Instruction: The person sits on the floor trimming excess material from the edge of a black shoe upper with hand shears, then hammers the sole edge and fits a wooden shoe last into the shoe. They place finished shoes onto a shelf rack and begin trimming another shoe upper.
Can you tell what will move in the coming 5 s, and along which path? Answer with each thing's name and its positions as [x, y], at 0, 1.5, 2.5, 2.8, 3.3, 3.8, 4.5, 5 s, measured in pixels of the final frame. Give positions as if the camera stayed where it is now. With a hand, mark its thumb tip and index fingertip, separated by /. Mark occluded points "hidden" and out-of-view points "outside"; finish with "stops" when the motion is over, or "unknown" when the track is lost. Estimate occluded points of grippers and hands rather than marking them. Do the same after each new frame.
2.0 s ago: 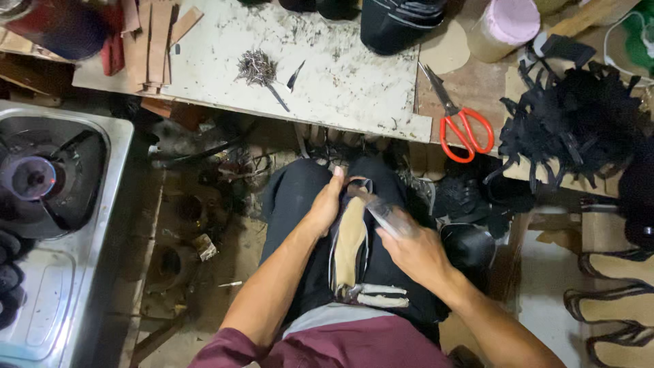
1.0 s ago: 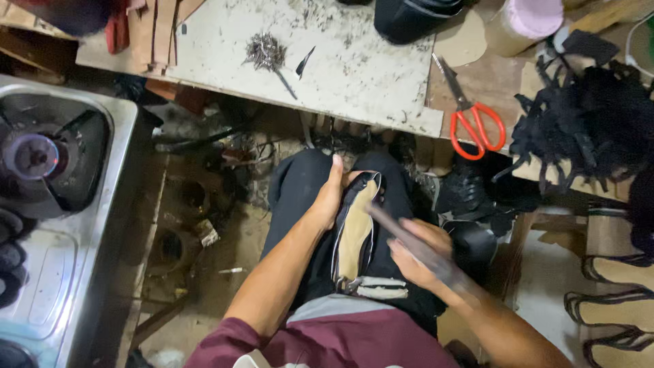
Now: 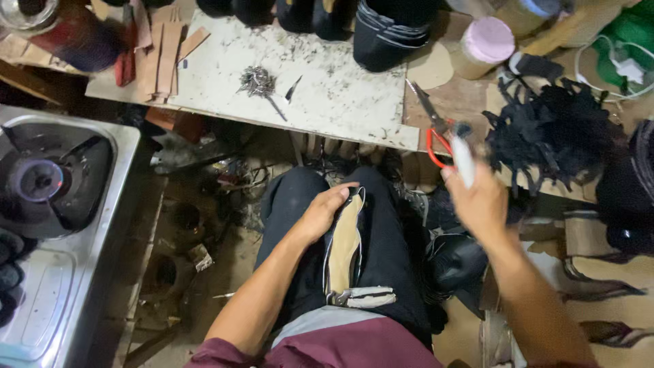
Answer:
black shoe upper on a wooden last: [344, 243] [366, 255] [370, 246] [358, 223] [333, 222] [351, 232] [344, 227] [337, 240]
hammer with white wrapped handle: [463, 158] [476, 149] stops
metal pincers with white wrapped handles: [361, 297] [399, 263] [396, 254] [393, 235] [355, 231] [390, 258] [378, 246] [365, 259]
left hand: [347, 190]/[359, 186] [374, 248]/[376, 214] [375, 257]/[369, 221] [367, 234]/[353, 195] [324, 208]/[330, 183] [357, 242]/[346, 209] [340, 231]/[340, 206] [332, 239]/[330, 212]
right hand: [447, 174]/[464, 160] [407, 282]/[392, 278] [400, 267]/[396, 237] [405, 249]/[395, 213] [366, 229]/[353, 198] [400, 273]/[393, 263] [382, 260]/[367, 222] [367, 267]/[355, 225]

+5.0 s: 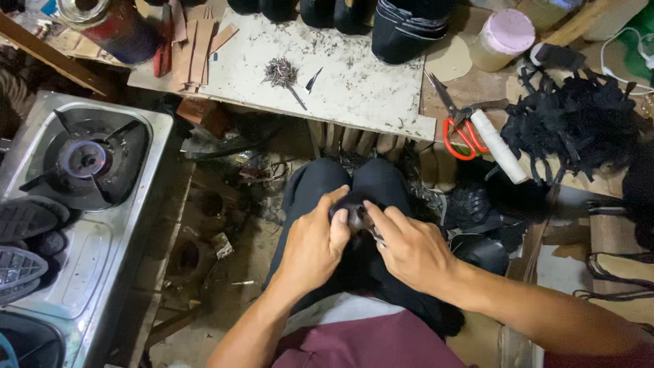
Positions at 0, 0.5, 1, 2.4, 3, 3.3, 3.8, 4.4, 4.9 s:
black shoe upper on a wooden last: [349, 212] [355, 216] [353, 221] [354, 235] [352, 235] [349, 234] [345, 232] [335, 221] [357, 227]
metal pincers with white wrapped handles: [376, 233] [369, 238] [364, 248] [363, 278] [363, 282] [359, 292] [355, 277] [348, 277] [367, 285]
left hand: [344, 209]/[344, 186] [341, 219]/[340, 196] [343, 224]/[341, 200] [347, 256]/[342, 233] [346, 259]/[339, 240] [336, 257]/[332, 240] [336, 252]/[329, 240] [309, 229]/[306, 223] [362, 181]/[355, 182]
right hand: [378, 242]/[368, 199] [375, 252]/[365, 211] [372, 262]/[366, 221] [370, 289]/[369, 262] [366, 291]/[366, 276] [358, 301]/[351, 305] [354, 281]/[362, 282] [343, 276]/[357, 280] [475, 147]/[489, 127]

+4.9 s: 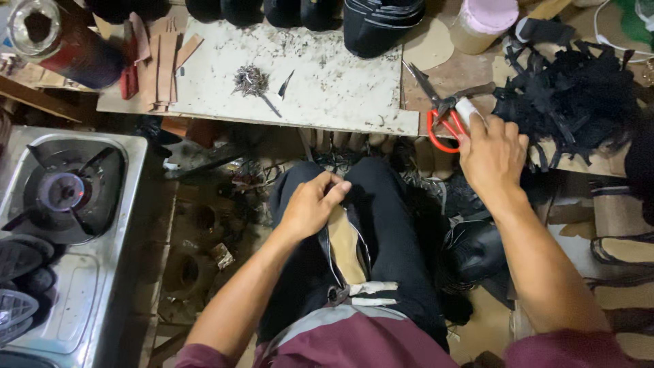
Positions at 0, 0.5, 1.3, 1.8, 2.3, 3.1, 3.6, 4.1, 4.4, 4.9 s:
black shoe upper on a wooden last: [343, 237] [349, 230] [344, 233] [346, 229] [345, 232] [346, 235] [335, 243] [331, 238] [311, 194] [356, 218]
hammer with white wrapped handle: [476, 123] [489, 242] [402, 216] [396, 192] [451, 173] [374, 203] [454, 126] [463, 134] stops
metal pincers with white wrapped handles: [363, 293] [363, 293] [363, 293] [363, 293] [363, 293] [363, 293] [363, 293] [356, 296] [398, 299] [395, 295]
left hand: [343, 189]/[337, 190] [363, 171]/[366, 178] [344, 160]/[361, 181] [340, 156]/[365, 188] [336, 156]/[362, 182] [328, 154]/[366, 175] [323, 192]/[347, 189] [314, 192]/[334, 198] [265, 151]/[290, 149] [294, 154]/[325, 140]
right hand: [461, 140]/[473, 118] [473, 244]/[491, 216] [396, 219]/[395, 217] [390, 211]/[392, 201] [414, 186]/[410, 167] [379, 221]/[388, 214] [449, 139]/[459, 116] [367, 308]/[361, 287] [412, 292]/[406, 283] [369, 269]/[369, 235]

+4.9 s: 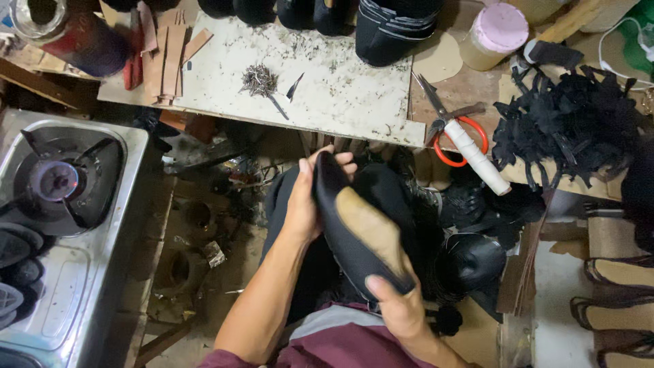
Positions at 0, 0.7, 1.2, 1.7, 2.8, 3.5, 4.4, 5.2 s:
black shoe upper on a wooden last: [360, 227] [359, 269] [355, 262] [357, 258] [342, 245] [362, 255] [385, 249] [385, 244]
metal pincers with white wrapped handles: [394, 306] [396, 298] [396, 298] [396, 298] [396, 298] [403, 272] [442, 253] [421, 269]
left hand: [302, 159]/[333, 147] [336, 224]/[336, 200] [357, 281]/[351, 211] [355, 269]/[359, 209] [336, 218]/[338, 190] [367, 242]/[366, 202] [392, 260]/[395, 214] [385, 258]/[387, 210]
right hand: [371, 280]/[371, 244] [359, 310]/[378, 243] [362, 272]/[356, 215] [361, 267]/[353, 226] [382, 291]/[387, 273] [403, 289]/[394, 282] [436, 274]/[436, 280] [412, 272]/[404, 268]

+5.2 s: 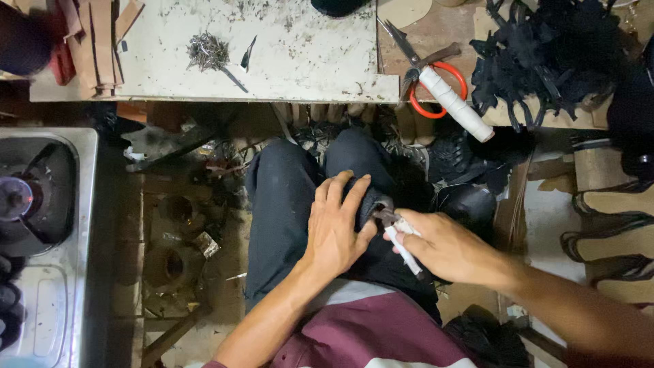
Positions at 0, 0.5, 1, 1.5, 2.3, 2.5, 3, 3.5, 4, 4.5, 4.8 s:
black shoe upper on a wooden last: [368, 213] [355, 211] [339, 228] [359, 281] [250, 203] [47, 213] outside [116, 238] [324, 168] [321, 176] [316, 176]
metal pincers with white wrapped handles: [402, 237] [380, 216] [415, 245] [404, 251] [370, 222] [359, 226] [356, 231] [349, 227] [361, 218] [339, 215] [327, 210]
left hand: [370, 226]/[366, 176] [358, 212]/[351, 166] [340, 221]/[334, 186] [350, 311]/[350, 225] [242, 263]/[258, 216] [116, 258]/[69, 244] outside [133, 299]/[94, 253] [306, 195]/[299, 157] [309, 199]/[301, 165] [309, 199]/[307, 173]
right hand: [399, 237]/[391, 233] [377, 224]/[369, 204] [419, 255]/[405, 237] [408, 267]/[397, 250] [386, 226]/[379, 220] [380, 222]/[374, 216] [378, 226]/[374, 214] [374, 224]/[368, 210] [356, 228]/[350, 217] [342, 224]/[337, 208] [341, 219]/[336, 200]

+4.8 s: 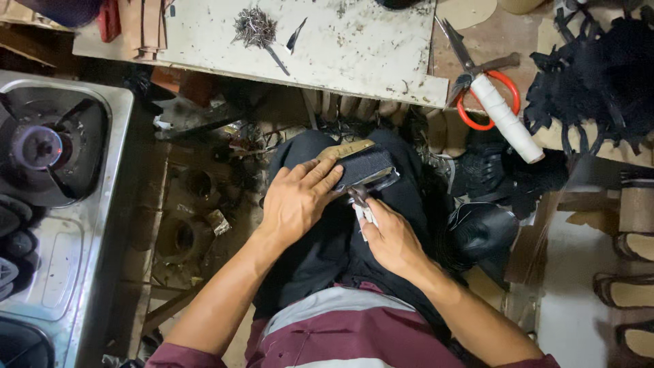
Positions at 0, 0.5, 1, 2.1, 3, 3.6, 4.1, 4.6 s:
black shoe upper on a wooden last: [347, 172] [347, 172] [352, 172] [336, 184] [346, 178] [344, 178] [339, 181] [335, 182]
metal pincers with white wrapped handles: [364, 210] [365, 205] [380, 205] [332, 236] [343, 217] [367, 211] [356, 219] [327, 228]
left hand: [336, 195]/[339, 167] [333, 196]/[340, 165] [350, 182]/[356, 151] [303, 214]/[305, 188] [323, 198]/[325, 173] [317, 201]/[323, 169] [314, 215]/[311, 171] [302, 218]/[308, 169]
right hand: [365, 220]/[361, 200] [372, 216]/[374, 209] [381, 215]/[382, 204] [334, 245]/[324, 228] [347, 227]/[348, 212] [360, 217]/[371, 215] [343, 219]/[353, 218] [321, 230]/[336, 230]

